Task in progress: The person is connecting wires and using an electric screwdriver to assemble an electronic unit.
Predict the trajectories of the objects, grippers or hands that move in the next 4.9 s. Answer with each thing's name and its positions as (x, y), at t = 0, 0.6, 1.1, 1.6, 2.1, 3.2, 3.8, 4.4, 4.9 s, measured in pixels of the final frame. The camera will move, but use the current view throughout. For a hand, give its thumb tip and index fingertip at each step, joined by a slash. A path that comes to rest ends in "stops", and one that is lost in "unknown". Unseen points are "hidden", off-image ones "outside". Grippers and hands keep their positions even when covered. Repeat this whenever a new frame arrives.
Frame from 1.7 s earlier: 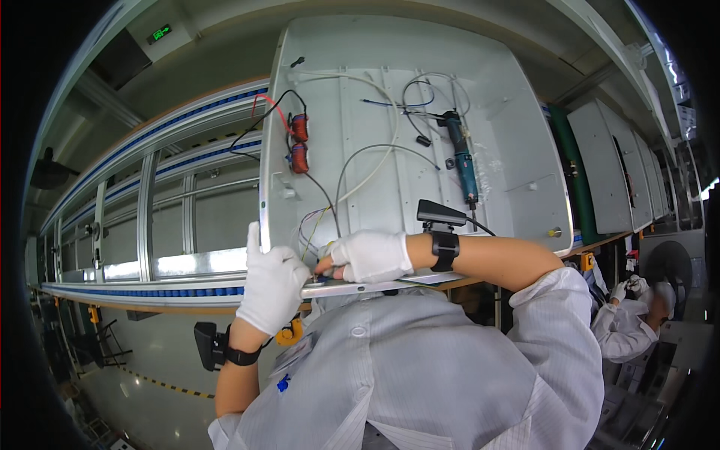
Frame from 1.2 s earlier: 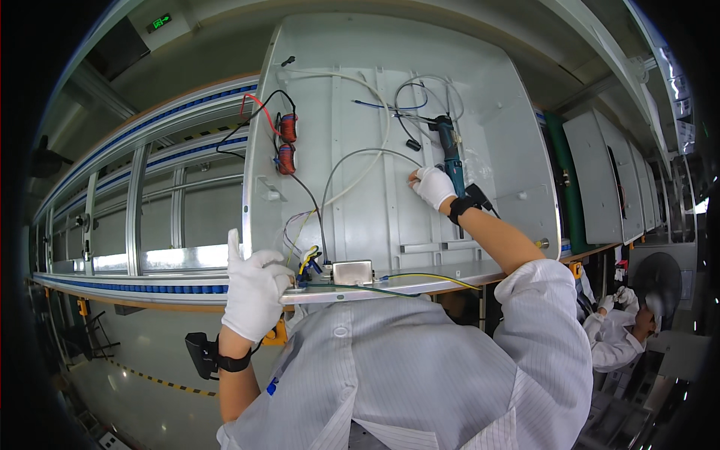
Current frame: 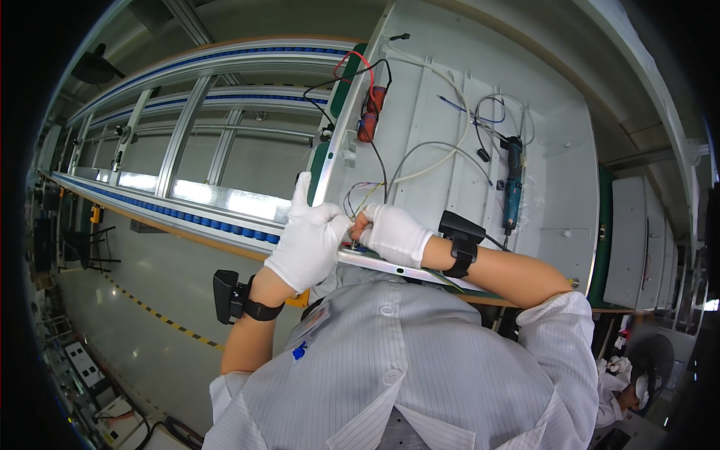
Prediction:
left hand: (340, 229)/(336, 229) (336, 240)/(338, 239) (337, 236)/(337, 236) (339, 235)/(339, 235) (339, 234)/(337, 234) (339, 240)/(340, 242) (337, 239)/(340, 238) (340, 239)/(338, 243) (335, 247)/(339, 246)
right hand: (361, 237)/(362, 236) (364, 239)/(363, 238) (358, 237)/(359, 237) (356, 240)/(358, 236) (356, 238)/(357, 239) (372, 249)/(365, 246) (372, 247)/(363, 245) (370, 242)/(364, 248) (373, 240)/(366, 238)

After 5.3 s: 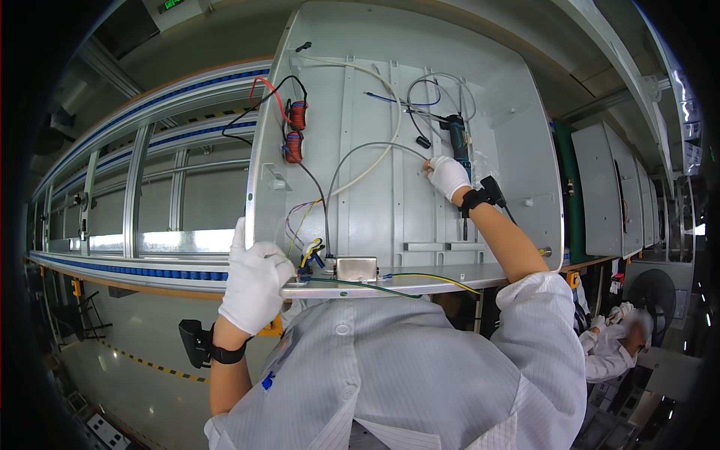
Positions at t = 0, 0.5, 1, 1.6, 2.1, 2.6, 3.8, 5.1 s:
right hand: (427, 172)/(427, 169) (422, 171)/(424, 171) (425, 169)/(427, 167) (423, 172)/(423, 168) (422, 170)/(425, 169) (311, 255)/(313, 254) (312, 265)/(310, 263) (421, 177)/(423, 173)

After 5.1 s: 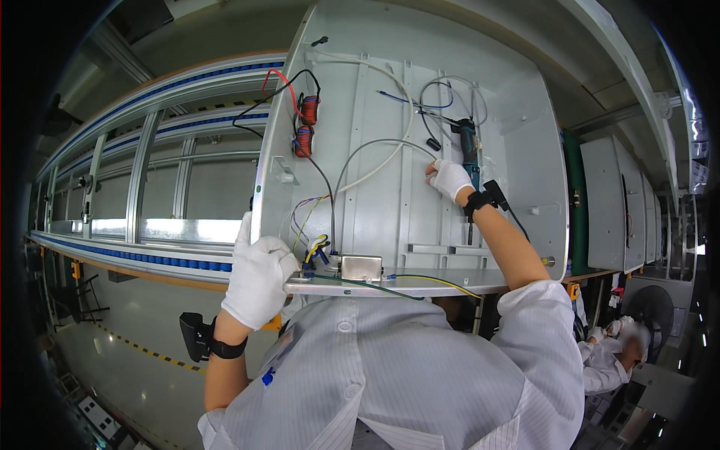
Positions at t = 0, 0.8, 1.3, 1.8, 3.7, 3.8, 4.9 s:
teal and black electric screwdriver: (470, 159) (470, 159) (470, 159) (470, 159) (468, 163) (467, 161) (314, 142)
right hand: (428, 178)/(430, 174) (407, 164)/(408, 165) (311, 257)/(313, 252) (320, 262)/(315, 263) (454, 181)/(473, 170) (456, 179)/(475, 167) (326, 111)/(317, 111)

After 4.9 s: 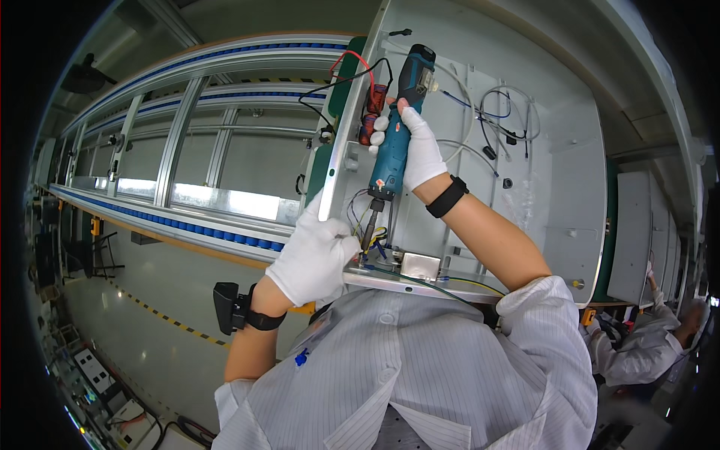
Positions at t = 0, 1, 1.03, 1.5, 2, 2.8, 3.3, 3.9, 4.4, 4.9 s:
teal and black electric screwdriver: (398, 135) (379, 139) (379, 139) (382, 139) (398, 140) (617, 248) (555, 354) hidden hidden hidden
left hand: (347, 258)/(347, 255) (346, 254)/(340, 252) (347, 253)/(339, 252) (344, 258)/(344, 258) (342, 262)/(343, 257) (358, 287)/(346, 235) (331, 206)/(324, 178) (446, 222)/(427, 196) (456, 125)/(447, 115) (434, 160)/(422, 148)
right hand: (404, 104)/(392, 102) (376, 118)/(368, 123) (375, 119)/(369, 124) (375, 119)/(371, 129) (384, 115)/(371, 122) (629, 246)/(617, 227) (548, 346)/(553, 346) (577, 312)/(577, 312) (515, 136)/(516, 130) (475, 109)/(475, 108)

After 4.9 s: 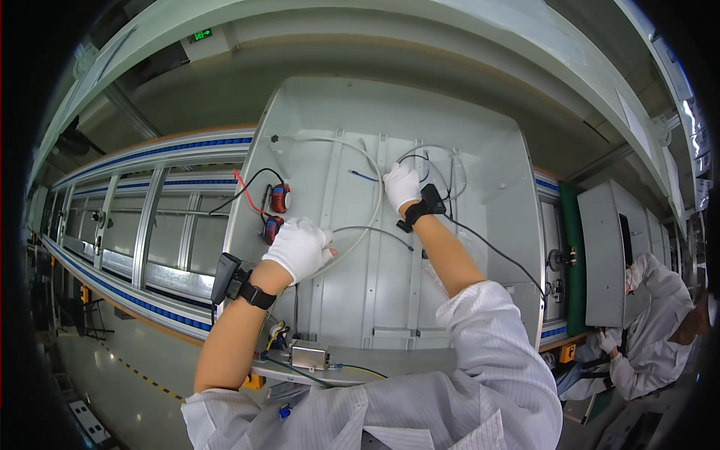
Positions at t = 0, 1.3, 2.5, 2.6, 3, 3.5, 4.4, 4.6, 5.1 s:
short blue wire: (377, 180) (402, 209) (448, 301) (440, 329) (418, 316) (376, 297) (342, 325) (340, 332) (353, 308)
short black wire: (422, 201) (422, 201) (422, 201) (422, 201) (422, 201) (415, 209) (411, 280) (410, 301) (375, 336)
left hand: (331, 253)/(321, 243) (330, 260)/(321, 248) (382, 269)/(393, 236) (380, 279)/(396, 257) (370, 294)/(370, 289) (346, 259)/(338, 253) (367, 247)/(391, 245) (346, 228)/(383, 225) (378, 267)/(382, 265)
right hand: (396, 180)/(397, 179) (430, 183)/(439, 181) (422, 249)/(418, 242) (413, 267)/(411, 262) (416, 283)/(416, 273) (436, 212)/(434, 208) (507, 208)/(497, 207) (499, 225)/(491, 225) (357, 272)/(367, 251)

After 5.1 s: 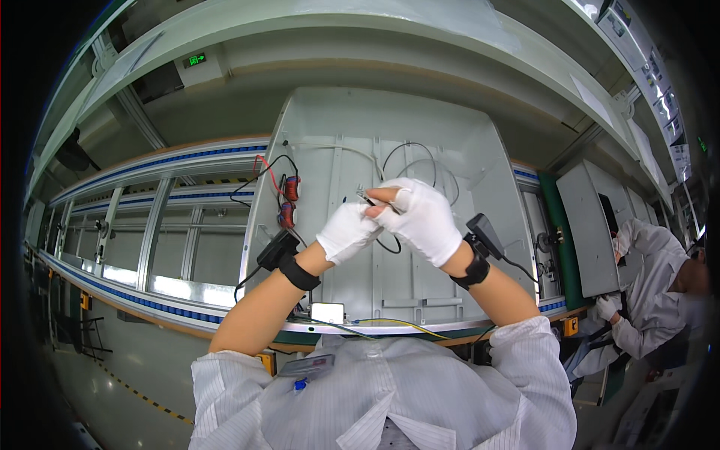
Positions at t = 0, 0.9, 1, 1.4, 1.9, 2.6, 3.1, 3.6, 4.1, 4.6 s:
short blue wire: (372, 233) (370, 209) (370, 206) (369, 197) (368, 198) (363, 224) (378, 212) (409, 264) (359, 334) (357, 337)
short black wire: (394, 251) (364, 297) (363, 294) (359, 296) (357, 297) (380, 261) stops
left hand: (387, 212)/(388, 218) (368, 202)/(373, 208) (369, 204)/(373, 209) (370, 205)/(375, 211) (372, 208)/(377, 215) (351, 181)/(364, 179) (370, 203)/(373, 198) (352, 237)/(350, 219) stops
right hand: (373, 207)/(379, 193) (364, 330)/(357, 330) (363, 330)/(355, 328) (360, 338)/(350, 333) (356, 337)/(350, 334) (354, 304)/(354, 287) (384, 213)/(392, 203) (373, 313)/(372, 310) (360, 334)/(357, 336) (357, 336)/(360, 337)

